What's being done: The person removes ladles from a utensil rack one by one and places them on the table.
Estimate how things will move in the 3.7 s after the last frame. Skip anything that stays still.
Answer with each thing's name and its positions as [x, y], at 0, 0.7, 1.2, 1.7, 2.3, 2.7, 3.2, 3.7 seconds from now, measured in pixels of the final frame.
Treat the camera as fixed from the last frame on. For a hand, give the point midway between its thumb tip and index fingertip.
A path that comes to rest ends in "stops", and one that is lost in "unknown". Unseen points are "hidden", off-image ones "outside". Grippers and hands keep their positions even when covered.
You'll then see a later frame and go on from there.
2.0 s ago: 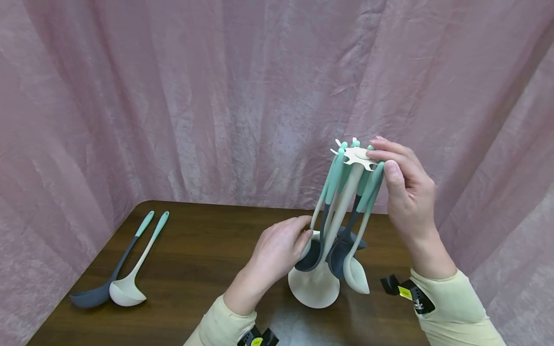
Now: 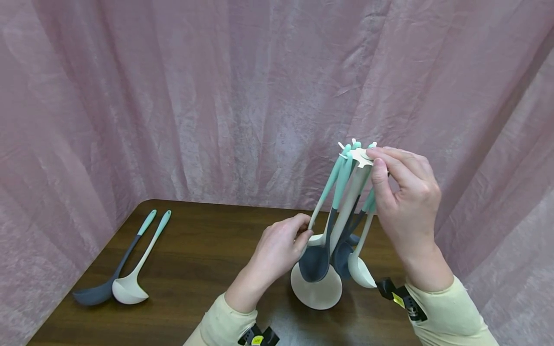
white ladle with mint handle: [319, 207] [319, 207] [320, 208] [318, 207] [315, 206] [311, 205] [302, 203] [292, 203]
left hand: [309, 230] [310, 231] [310, 233] [309, 231] [307, 230] [304, 227] [296, 226] [286, 224]

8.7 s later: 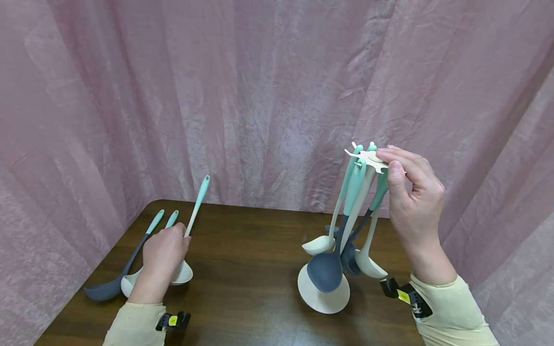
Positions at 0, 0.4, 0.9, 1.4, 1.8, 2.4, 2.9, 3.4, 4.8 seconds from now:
white ladle with mint handle: [189, 230] [185, 232] [181, 237] [178, 241] [176, 243] [173, 245] [172, 249] [172, 249] [180, 231]
left hand: [186, 238] [182, 241] [178, 244] [175, 246] [172, 250] [169, 252] [166, 255] [166, 256] [179, 234]

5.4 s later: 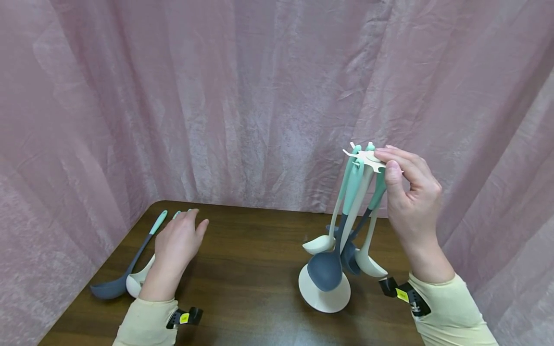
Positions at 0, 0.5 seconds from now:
left hand: [201, 216] [220, 212]

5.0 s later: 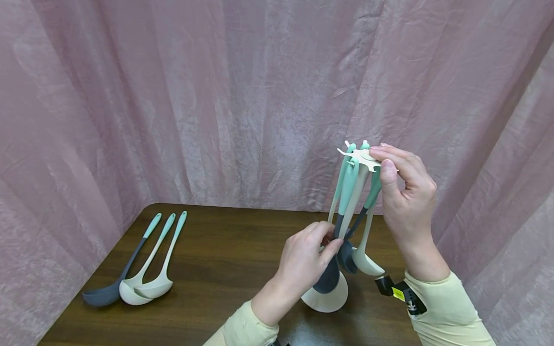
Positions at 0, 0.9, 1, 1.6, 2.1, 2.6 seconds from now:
dark gray ladle with mint handle: [338, 224] [333, 225] [333, 225] [331, 224] [329, 223] [321, 222]
left hand: [337, 238] [331, 238] [331, 238] [330, 237] [327, 237] [320, 236]

